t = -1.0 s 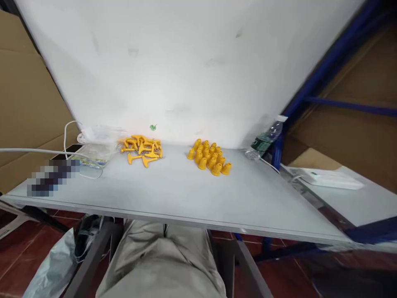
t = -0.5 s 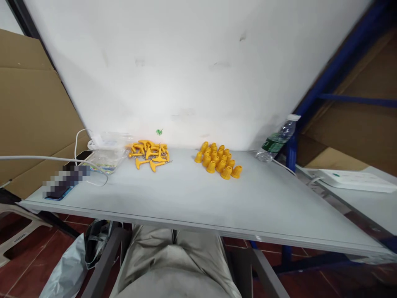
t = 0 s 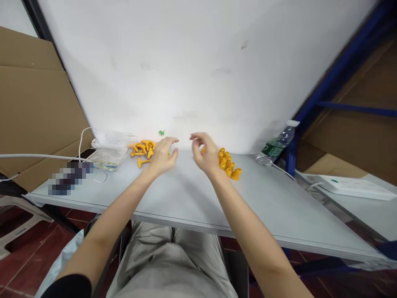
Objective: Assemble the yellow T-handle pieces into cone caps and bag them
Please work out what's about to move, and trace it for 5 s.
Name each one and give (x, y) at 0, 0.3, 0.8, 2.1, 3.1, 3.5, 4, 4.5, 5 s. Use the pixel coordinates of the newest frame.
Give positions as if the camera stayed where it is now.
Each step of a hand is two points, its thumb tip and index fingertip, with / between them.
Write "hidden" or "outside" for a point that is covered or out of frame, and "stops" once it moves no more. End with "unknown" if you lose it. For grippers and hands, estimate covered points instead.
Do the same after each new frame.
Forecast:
yellow T-handle corkscrew: (160, 163) (160, 163) (162, 163) (165, 159) (171, 164) (172, 162) stops
yellow cone cap: (211, 169) (211, 169) (211, 169) (196, 165) (187, 164) stops
left hand: (173, 150)/(175, 143) (161, 163)/(164, 156) (159, 166)/(160, 160) (164, 160)/(165, 159) (170, 165)/(169, 160) (169, 164)/(170, 158) stops

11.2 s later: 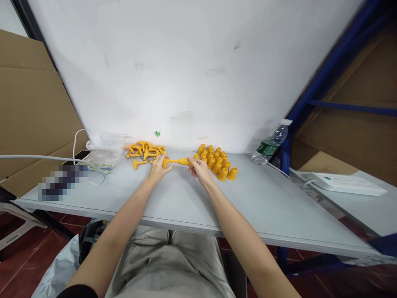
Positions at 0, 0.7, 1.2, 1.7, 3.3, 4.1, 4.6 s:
yellow T-handle corkscrew: (169, 161) (169, 161) (170, 161) (170, 160) (194, 150) stops
yellow cone cap: (184, 161) (183, 161) (184, 162) (182, 163) hidden (198, 156) (198, 156)
left hand: (172, 164)/(169, 159) (172, 164)/(168, 159) (172, 163)/(168, 158) (171, 165)/(168, 154) (165, 165)/(167, 160) (165, 165)/(167, 160) (160, 163)/(164, 159)
right hand: (187, 155)/(190, 166) (186, 159)/(188, 163) (186, 155)/(191, 164) (182, 158)/(185, 162) (196, 160)/(195, 155) (208, 159)/(208, 151) (201, 160)/(201, 163)

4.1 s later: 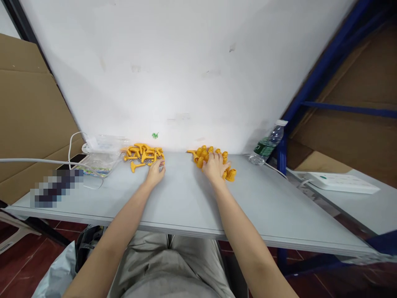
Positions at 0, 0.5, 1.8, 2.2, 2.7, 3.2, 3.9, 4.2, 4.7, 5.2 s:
yellow T-handle corkscrew: (136, 166) (136, 166) (128, 153) (160, 163) (160, 163) (166, 162) (171, 158) stops
yellow cone cap: hidden (199, 167) (190, 164) (183, 164) (180, 164) (184, 161) stops
left hand: (163, 167)/(165, 162) (158, 166)/(162, 162) (133, 159)/(135, 151) (155, 164)/(159, 157) (154, 164)/(158, 158) (163, 164)/(165, 157) (168, 160)/(170, 156) stops
right hand: (206, 160)/(206, 152) (199, 161)/(199, 165) (189, 167)/(190, 163) (185, 167)/(184, 162) (182, 168)/(181, 161) (186, 163)/(182, 158) (188, 158)/(186, 159) (186, 159)/(184, 161) (189, 154)/(186, 164) (185, 159)/(183, 160)

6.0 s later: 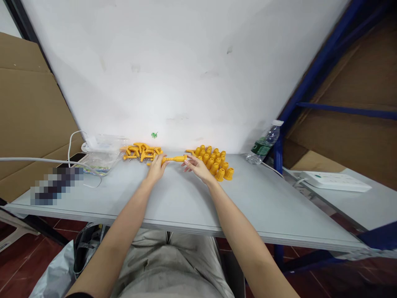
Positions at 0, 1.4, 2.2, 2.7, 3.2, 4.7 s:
yellow T-handle corkscrew: (168, 159) (183, 148) (189, 151) stops
yellow cone cap: (180, 159) (188, 156) (191, 156) stops
yellow T-handle corkscrew: (150, 162) (150, 162) (150, 162) (150, 162) (155, 160) (163, 155)
left hand: (167, 161)/(167, 156) (168, 161)/(168, 156) (167, 164)/(169, 160) (167, 165)/(169, 161) (152, 164)/(155, 155) (164, 165)/(165, 158)
right hand: (183, 160)/(182, 156) (184, 158)/(186, 153) (191, 161)/(190, 155) (200, 162)/(197, 159) (183, 170)/(186, 167) (186, 166)/(186, 161)

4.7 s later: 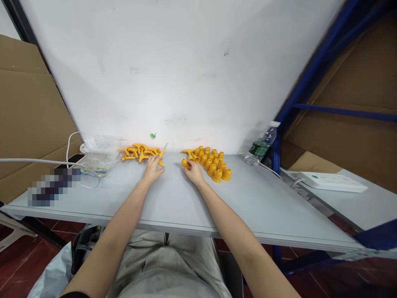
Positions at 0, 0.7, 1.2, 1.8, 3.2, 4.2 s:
yellow T-handle corkscrew: (161, 156) (173, 166) (173, 165) (168, 161) stops
left hand: (162, 166)/(164, 159) (170, 176)/(175, 171) (169, 175)/(175, 170) (164, 162)/(166, 159) stops
right hand: (184, 167)/(184, 162) (194, 163)/(194, 157) (194, 162)/(191, 156) (187, 162)/(184, 157) (181, 162)/(180, 158) (183, 159)/(181, 163)

